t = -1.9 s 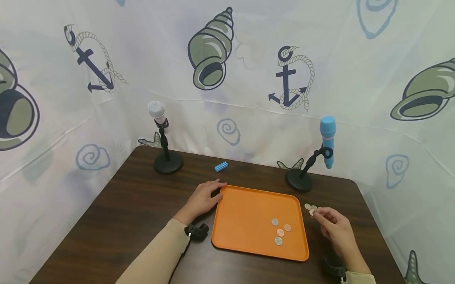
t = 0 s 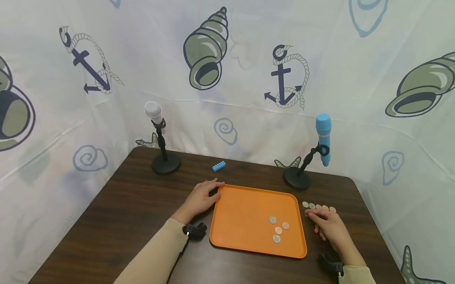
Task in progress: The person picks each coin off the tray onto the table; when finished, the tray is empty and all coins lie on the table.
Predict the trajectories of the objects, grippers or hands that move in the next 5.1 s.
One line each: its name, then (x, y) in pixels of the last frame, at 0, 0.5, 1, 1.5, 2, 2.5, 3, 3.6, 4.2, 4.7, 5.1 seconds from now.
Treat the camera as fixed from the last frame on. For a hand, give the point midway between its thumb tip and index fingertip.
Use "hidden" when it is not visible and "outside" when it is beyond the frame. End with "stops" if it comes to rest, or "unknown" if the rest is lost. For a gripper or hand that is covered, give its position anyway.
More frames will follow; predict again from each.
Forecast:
silver coin: (273, 220) (273, 220) (273, 220) (273, 220) (273, 220) (271, 220) hidden hidden hidden hidden (316, 216)
right hand: (300, 212) (313, 207) (300, 208) (276, 210) (265, 217) (264, 221) (266, 221) (264, 218) (298, 213) (313, 213) (312, 216)

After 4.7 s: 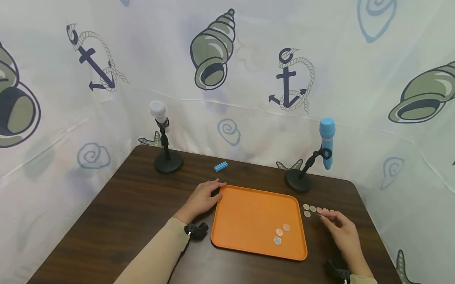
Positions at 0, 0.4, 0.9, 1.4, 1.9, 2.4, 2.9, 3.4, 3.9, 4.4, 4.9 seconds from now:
copper coin: (287, 227) (287, 227) (287, 227) (287, 227) (287, 227) (287, 227) (287, 227) (286, 229) (299, 222) (312, 216) (325, 209)
right hand: (314, 214) (313, 216) (312, 218) (310, 214) (312, 210) (307, 210) (282, 225) (278, 229) (281, 229) (299, 220) (322, 212)

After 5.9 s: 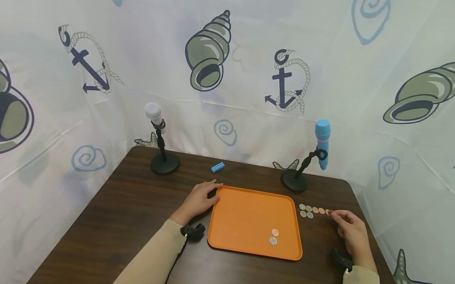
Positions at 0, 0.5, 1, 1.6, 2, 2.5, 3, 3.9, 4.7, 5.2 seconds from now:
copper coin: (331, 213) (320, 218) stops
copper coin: (275, 232) (275, 232) (275, 232) (275, 232) (275, 232) (275, 232) (275, 232) (280, 231) (321, 211) (320, 213)
right hand: (323, 213) (314, 217) (312, 217) (311, 216) (314, 213) (330, 210) (274, 226) (274, 232) (315, 211) (318, 213)

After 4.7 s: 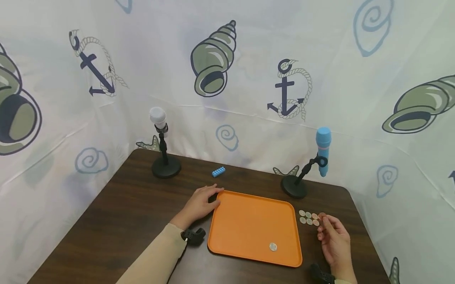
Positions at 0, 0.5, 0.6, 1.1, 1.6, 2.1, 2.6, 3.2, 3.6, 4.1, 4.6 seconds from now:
silver coin: (273, 247) (273, 247) (273, 247) (273, 247) (273, 247) (273, 247) (273, 247) (273, 247) (273, 247) (274, 247) (303, 239)
right hand: (316, 217) (318, 218) (321, 221) (321, 223) (319, 222) (321, 222) (334, 221) (318, 218) (276, 228) (264, 247) (270, 243)

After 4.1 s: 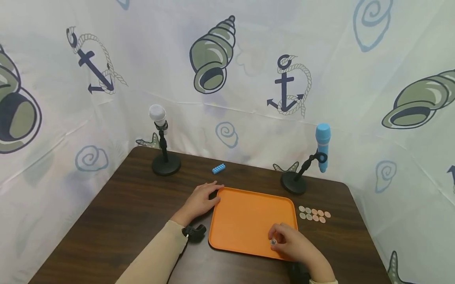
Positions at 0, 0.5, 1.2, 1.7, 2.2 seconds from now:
silver coin: (274, 242) (303, 234) (340, 224) (333, 223) (333, 221)
right hand: (264, 243) (270, 238) (334, 221) (329, 220) (328, 224)

